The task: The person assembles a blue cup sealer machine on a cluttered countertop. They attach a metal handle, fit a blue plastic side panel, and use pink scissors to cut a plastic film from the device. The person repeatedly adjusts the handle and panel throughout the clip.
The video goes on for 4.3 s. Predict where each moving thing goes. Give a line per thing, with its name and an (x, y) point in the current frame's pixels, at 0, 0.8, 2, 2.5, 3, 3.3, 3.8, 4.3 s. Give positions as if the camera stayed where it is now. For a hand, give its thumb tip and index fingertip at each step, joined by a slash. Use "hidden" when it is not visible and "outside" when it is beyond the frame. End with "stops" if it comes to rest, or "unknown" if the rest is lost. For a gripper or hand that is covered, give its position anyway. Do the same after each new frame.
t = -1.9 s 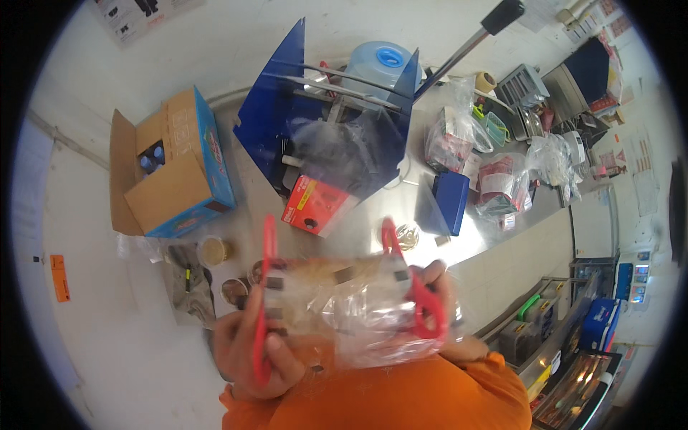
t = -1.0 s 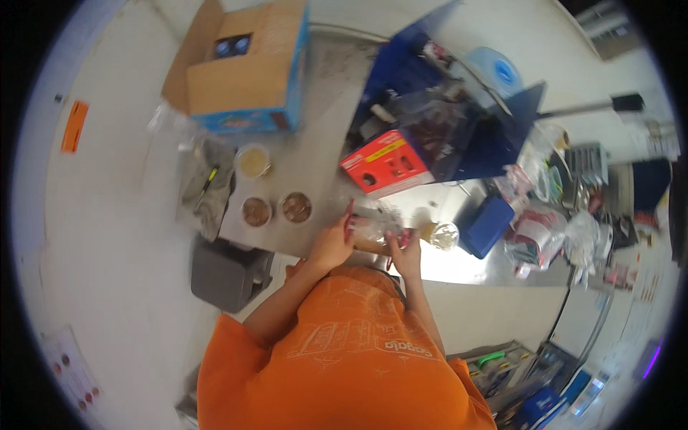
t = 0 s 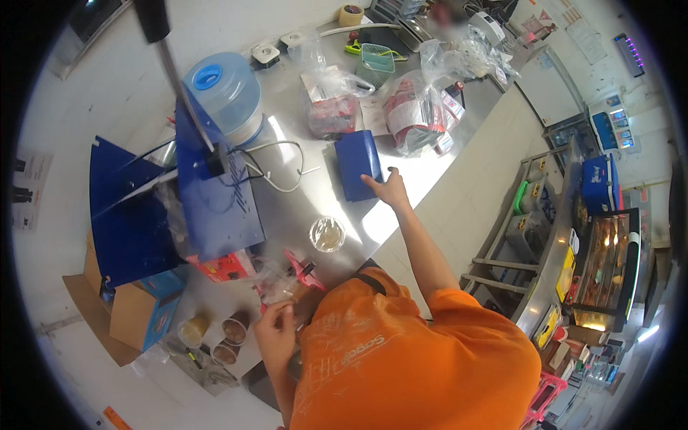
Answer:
curved blue metal cover panel: (359, 166) (370, 170) (250, 354) (260, 332) (254, 314) (246, 322) (242, 327) (224, 335)
left hand: (290, 308)/(288, 304) (400, 204)/(327, 167) (288, 372)/(214, 310) (278, 363)/(257, 279) (237, 351)/(239, 296) (257, 338)/(233, 308) (257, 346)/(220, 313) (240, 352)/(209, 330)
right hand: (361, 182)/(385, 175) (388, 195)/(399, 156) (313, 375)/(223, 250) (310, 363)/(256, 251) (273, 326)/(263, 286) (262, 325)/(262, 297) (261, 332)/(254, 303) (247, 342)/(236, 290)

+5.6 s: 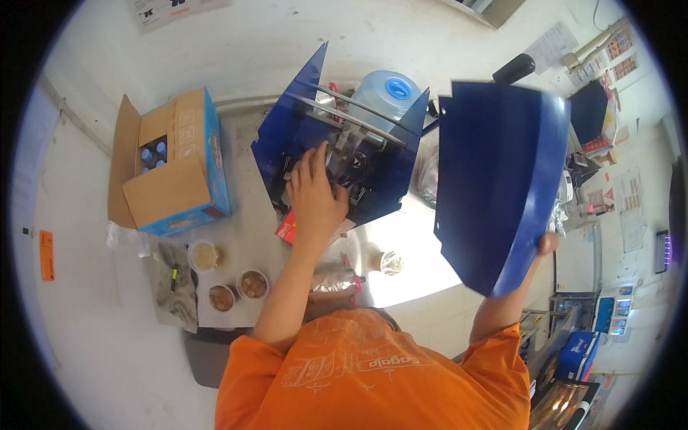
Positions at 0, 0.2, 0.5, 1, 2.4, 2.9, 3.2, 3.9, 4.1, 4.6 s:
curved blue metal cover panel: (499, 183) (469, 106) (391, 82) (477, 252) (360, 258) (337, 246) (341, 249) (415, 290) (476, 266) (400, 97)
left hand: (342, 188)/(323, 146) (351, 194)/(338, 161) (345, 203)/(326, 171) (331, 236)/(332, 230) (325, 268)/(327, 256) (321, 258)/(286, 218) (323, 249)/(295, 216) (292, 245)/(313, 239) (293, 238)/(298, 225) (341, 97)/(326, 63)
right hand: (542, 240)/(518, 185) (532, 159)/(487, 102) (464, 134)/(408, 47) (499, 308)/(451, 232) (384, 271)/(353, 234) (363, 257)/(340, 225) (362, 264)/(344, 226) (451, 315)/(414, 271) (497, 306)/(465, 243) (479, 103)/(425, 57)

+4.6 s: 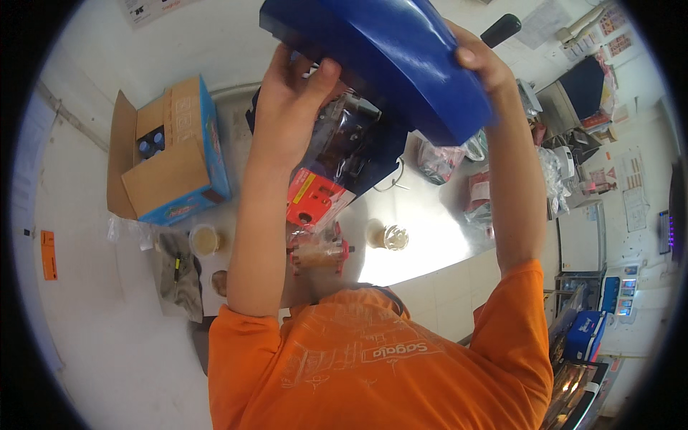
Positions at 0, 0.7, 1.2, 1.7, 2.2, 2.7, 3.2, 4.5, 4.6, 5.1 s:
clear film roll with red end holders: (317, 252) (317, 252) (317, 252) (325, 246) (328, 249) (330, 266) (377, 13) outside (314, 5) (293, 28)
curved blue metal cover panel: (385, 59) (335, 53) (555, 179) (433, 200) (436, 196) stops
left hand: (326, 58)/(311, 34) (322, 107)/(312, 97) (318, 283)/(285, 261) (295, 260)/(273, 243) (295, 256)/(288, 243) (299, 268)/(296, 245) outside outside/(300, 4) (281, 5)/(286, 16) (260, 34)/(268, 41)
right hand: (463, 55)/(408, 23) (358, 80)/outside (558, 197)/(579, 180) (431, 218)/(450, 190) (388, 245)/(398, 226) (339, 284)/(362, 258) (434, 3)/(465, 4) outside (318, 0)/outside (320, 10)/outside

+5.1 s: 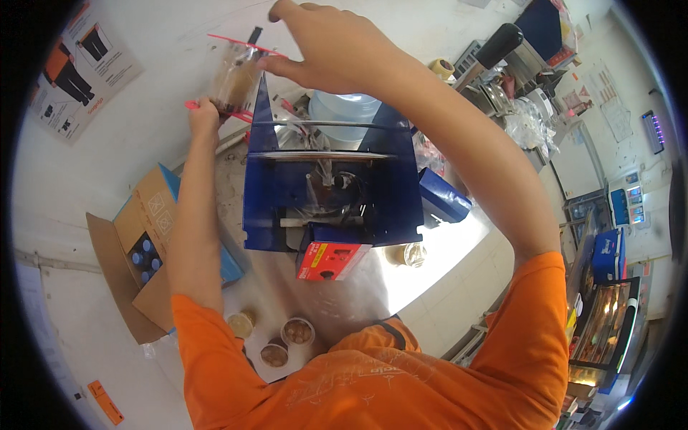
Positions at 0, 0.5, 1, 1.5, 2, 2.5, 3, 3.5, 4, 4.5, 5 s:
clear film roll with red end holders: (237, 77) (214, 30) (162, 62) (78, 153) (66, 153) (270, 92) (183, 333) (209, 354) (379, 313) (368, 299) (364, 300)
curved blue metal cover panel: (443, 196) (443, 196) (443, 196) (427, 194) (427, 189) (437, 206) (437, 206) (437, 206) (437, 206) (437, 206) (428, 185)
left hand: (203, 95)/(214, 98) outside (81, 57)/(113, 58) (31, 205)/(48, 165) (29, 180)/(43, 141) unknown
right hand: (267, 64)/(287, 22) outside (484, 180)/(500, 150) (434, 214)/(445, 181) (435, 210)/(446, 182) (450, 182)/(453, 157) (395, 219)/(374, 176) (288, 120)/(304, 114) (249, 145)/(276, 158) (462, 184)/(463, 173) (434, 205)/(448, 174)

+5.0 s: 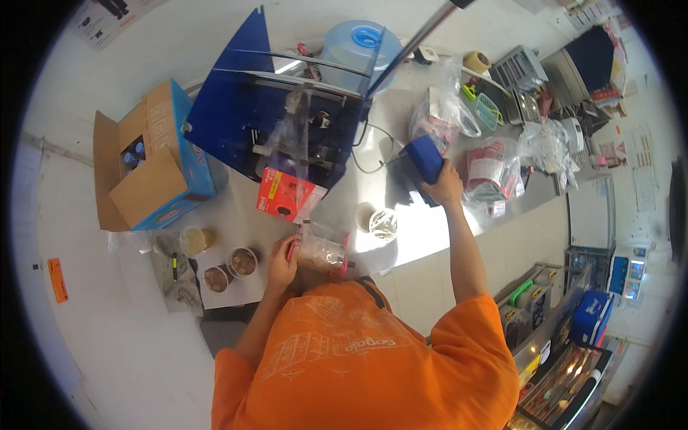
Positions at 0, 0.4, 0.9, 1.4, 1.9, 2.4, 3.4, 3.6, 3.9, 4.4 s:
curved blue metal cover panel: (425, 162) (464, 158) (320, 10) (327, 20) (330, 19) (303, 25) (307, 58) stops
left hand: (296, 248)/(294, 237) (304, 258)/(294, 238) (296, 128)/(282, 123) (302, 121)/(286, 98) (303, 116)/(298, 107) (301, 122)/(297, 119) (301, 144)/(301, 142) (300, 142)/(300, 140) (293, 130)/(286, 119) (269, 103)/(262, 91)
right hand: (424, 185)/(449, 159) (482, 233)/(508, 131) (336, 8)/outside (338, 8)/outside (326, 9)/outside (331, 26)/outside (328, 69)/(329, 23) (311, 67)/(323, 30) (298, 59)/(318, 37) (295, 56)/(322, 34)

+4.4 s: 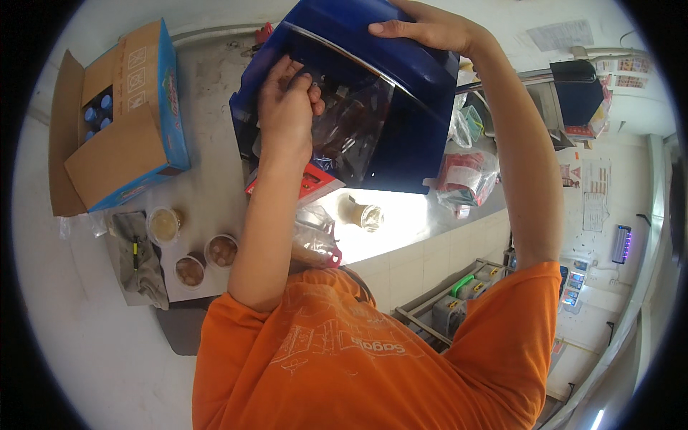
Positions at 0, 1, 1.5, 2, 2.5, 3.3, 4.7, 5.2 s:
curved blue metal cover panel: (371, 45) (375, 38) (373, 37) outside (419, 14) (420, 160) (490, 93) outside
left hand: (308, 76)/(294, 57) (326, 54)/(319, 52) (323, 62)/(315, 54) (397, 94)/(346, 37) (300, 11)/(352, 25) (382, 241)/(378, 112) (494, 209)/(394, 60) (331, 148)/(301, 115)
right hand: (371, 36)/(382, 18) (369, 59)/(387, 14) (375, 57)/(391, 1) outside (525, 91)/outside (452, 278)/(487, 81) (492, 221)/(563, 50) outside

